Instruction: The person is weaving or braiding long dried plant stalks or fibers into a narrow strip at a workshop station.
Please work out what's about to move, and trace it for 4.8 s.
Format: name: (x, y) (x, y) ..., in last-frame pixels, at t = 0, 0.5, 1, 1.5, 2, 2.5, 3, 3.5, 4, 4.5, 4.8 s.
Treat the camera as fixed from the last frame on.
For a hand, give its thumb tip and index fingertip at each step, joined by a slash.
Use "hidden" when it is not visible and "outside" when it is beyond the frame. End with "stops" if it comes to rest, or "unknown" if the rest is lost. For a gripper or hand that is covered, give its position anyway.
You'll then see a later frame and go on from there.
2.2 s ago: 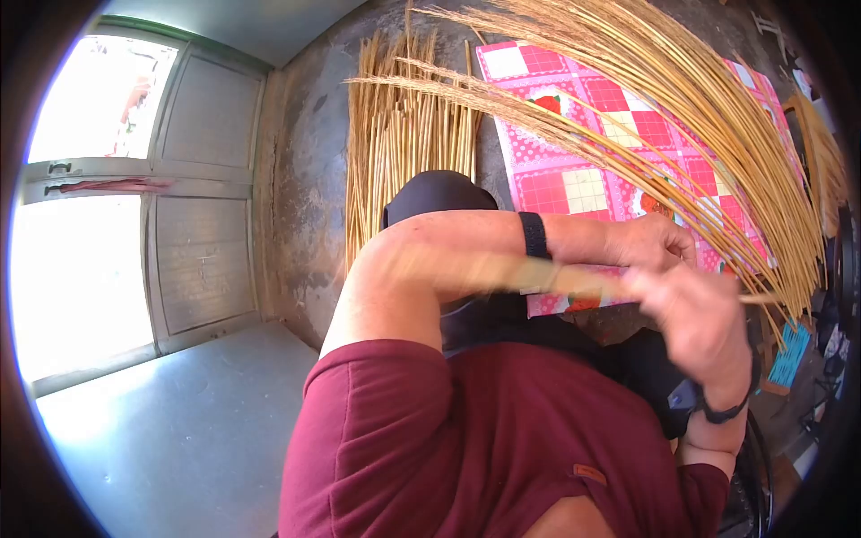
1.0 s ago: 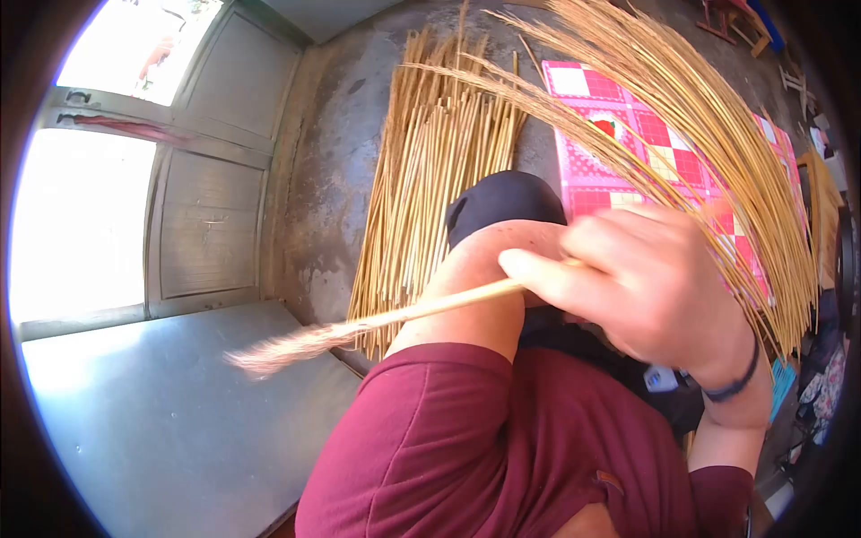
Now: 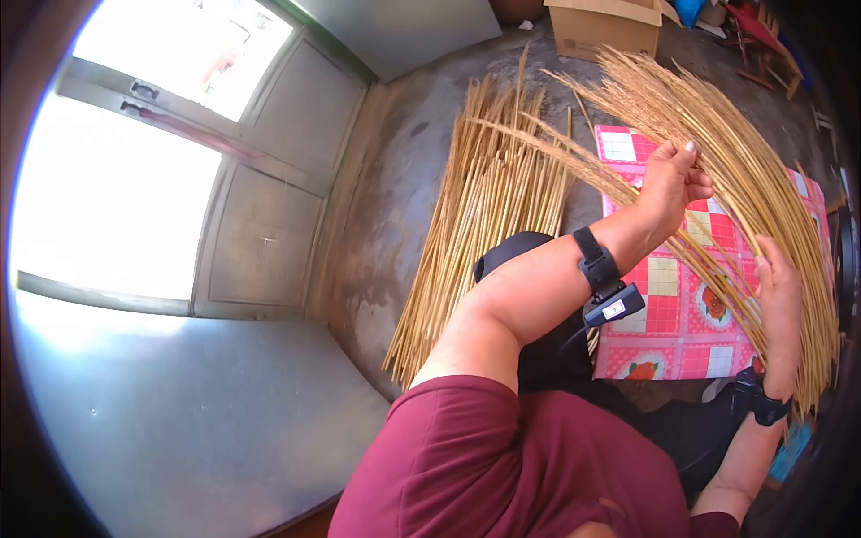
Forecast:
dried reed stalk with feathery plume: (720, 192) (763, 273) (772, 293) (770, 289) (769, 291) (762, 294) (759, 286) (761, 283) (762, 285) (760, 287) (755, 287)
left hand: (689, 142)/(696, 148) (755, 242)/(754, 261) (756, 252)/(758, 268) (760, 272)/(758, 286) (757, 292)/(758, 290) (756, 293)/(754, 301) (754, 297)/(755, 298) (754, 276)/(752, 277) (752, 278)/(752, 280) (749, 280)/(748, 284) (743, 281)/(742, 288)
right hand: (762, 262)/(760, 244) (774, 293)/(771, 288) (778, 308)/(773, 304) (771, 307)/(772, 301) (773, 308)/(772, 309) (768, 310)/(766, 310) stops

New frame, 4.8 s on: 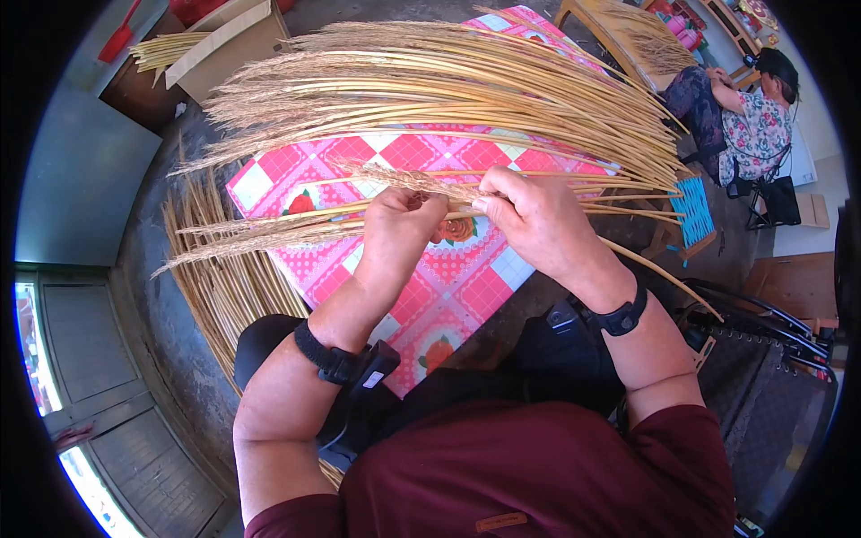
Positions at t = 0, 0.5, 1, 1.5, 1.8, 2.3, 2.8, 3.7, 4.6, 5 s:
dried reed stalk with feathery plume: (460, 192) (487, 179) (494, 182) (483, 188) (475, 192) (473, 201) (475, 199) (472, 206) stops
left hand: (441, 200)/(450, 205) (410, 172)/(414, 178) (449, 204)/(452, 191) (460, 223)/(467, 210) (449, 199)/(454, 201) (441, 198)/(452, 199) (457, 216)/(459, 212) (461, 217)/(469, 218) (456, 219)/(462, 224) (450, 219)/(456, 222)
right hand: (489, 200)/(494, 195) (505, 187)/(514, 190) (514, 187)/(517, 202) (506, 189)/(508, 205) (499, 200)/(507, 202) (494, 205)/(496, 203) (496, 203)/(497, 201) (493, 213)/(495, 208) (496, 208)/(501, 208) (490, 213)/(493, 213)

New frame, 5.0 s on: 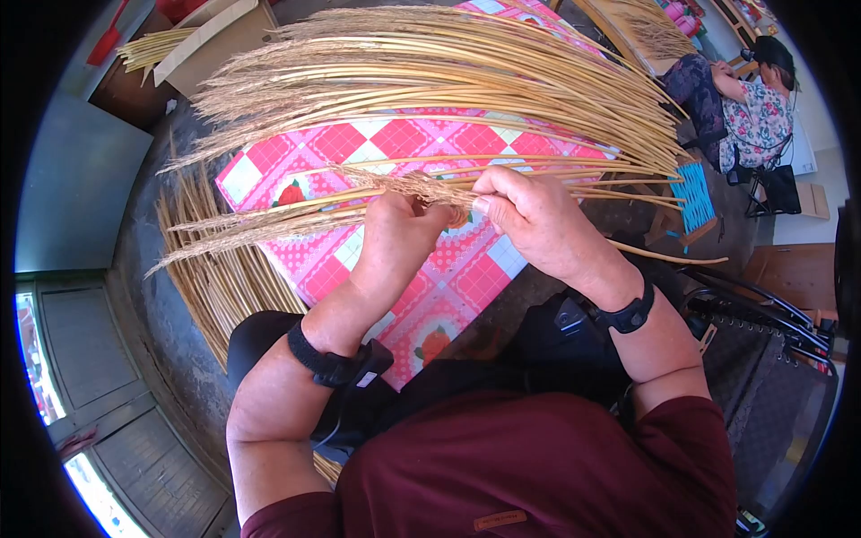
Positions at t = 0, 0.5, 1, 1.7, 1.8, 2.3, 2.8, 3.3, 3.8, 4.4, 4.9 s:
dried reed stalk with feathery plume: (461, 196) (456, 196) (485, 173) (467, 180) (471, 174) (465, 188) (466, 185) (484, 173) (480, 175) (481, 182) (486, 180)
left hand: (442, 206)/(448, 209) (437, 200)/(440, 197) (439, 199)/(443, 182) (423, 184)/(431, 189) (429, 188)/(435, 191) (443, 201)/(453, 203) (410, 188)/(417, 179) (420, 193)/(429, 173) (414, 177)/(420, 180) (385, 161)/(383, 158) (443, 200)/(447, 191)
right hand: (484, 199)/(488, 199) (480, 197)/(482, 198) (506, 179)/(511, 178) (489, 185)/(499, 181) (493, 183)/(500, 177) (485, 203)/(500, 204) (487, 200)/(491, 202) (499, 187)/(505, 196) (496, 189)/(507, 200) (496, 198)/(508, 210) (503, 194)/(516, 206)

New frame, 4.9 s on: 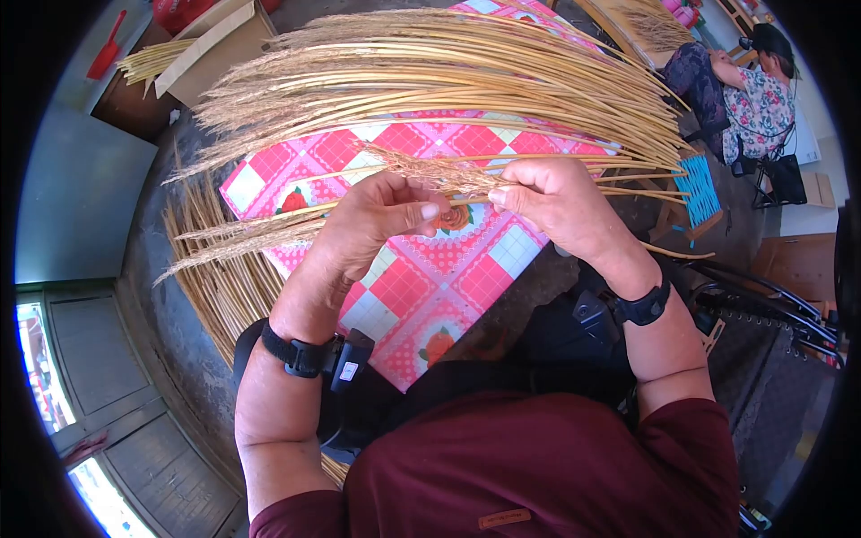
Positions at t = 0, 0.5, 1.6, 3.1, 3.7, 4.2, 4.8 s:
left hand: (438, 204)/(443, 194) (432, 192)/(442, 199) (430, 197)/(431, 186) (400, 172)/(407, 180) (411, 180)/(417, 188) (410, 188)/(408, 188) (344, 145)/(345, 141)

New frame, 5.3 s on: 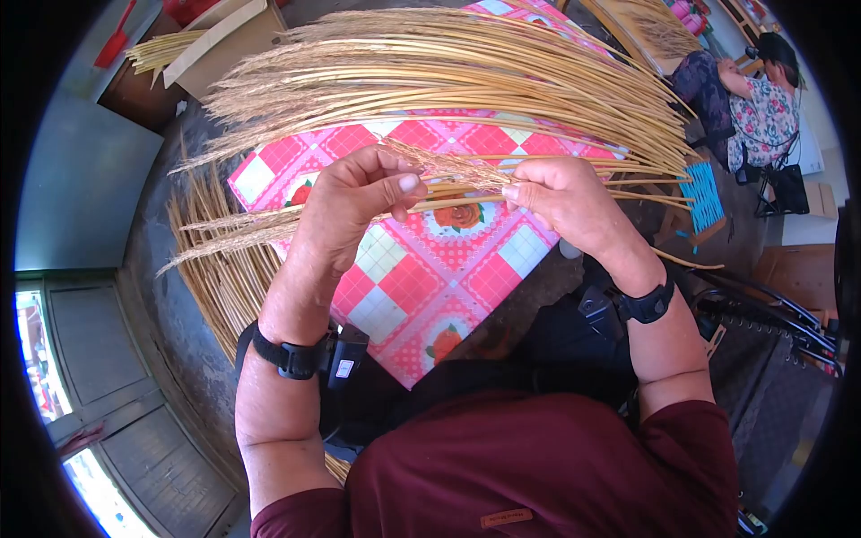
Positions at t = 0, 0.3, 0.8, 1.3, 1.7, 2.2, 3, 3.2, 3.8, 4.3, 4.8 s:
left hand: (412, 178)/(414, 171) (403, 170)/(407, 174) (375, 153)/(378, 154) (396, 170)/(401, 161) (427, 186)/(436, 188) (403, 182)/(398, 189) (428, 184)/(435, 177) (419, 178)/(426, 178) (420, 175)/(417, 169) (408, 180)/(413, 179) (369, 151)/(371, 150)

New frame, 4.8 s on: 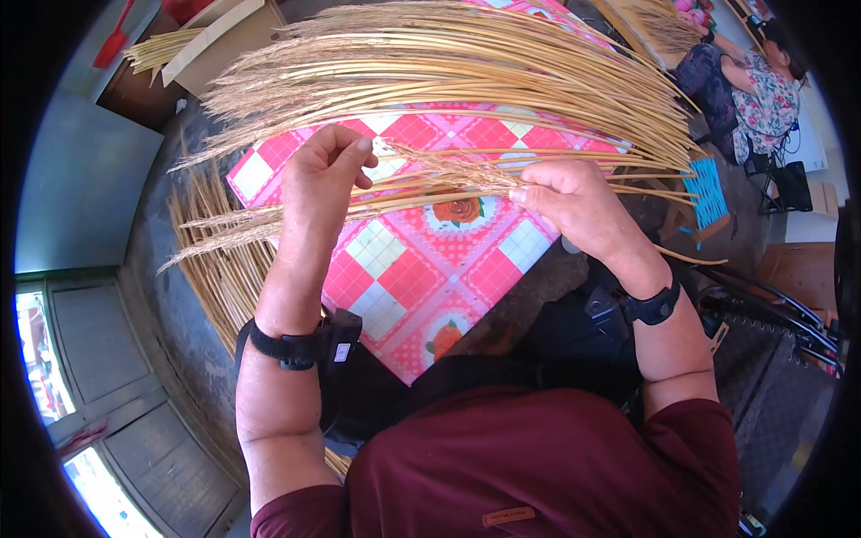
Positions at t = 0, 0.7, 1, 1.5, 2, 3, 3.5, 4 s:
dried reed stalk with feathery plume: (498, 180) (490, 181) (487, 183) (485, 191) (491, 180) (477, 164) (469, 170) (457, 180)
left hand: (365, 145)/(368, 145) (427, 177)/(428, 159) (415, 177)/(419, 170) (408, 183)/(417, 175) (370, 141)/(372, 140) (441, 186)/(448, 172) (426, 183)/(431, 181) (394, 159)/(387, 155)
right hand: (517, 195)/(526, 202) (509, 196)/(524, 204) (506, 197)/(517, 205) (503, 204)/(514, 211) (509, 194)/(514, 202) (495, 173)/(513, 202) (485, 178)/(500, 202) (473, 188)/(490, 208)

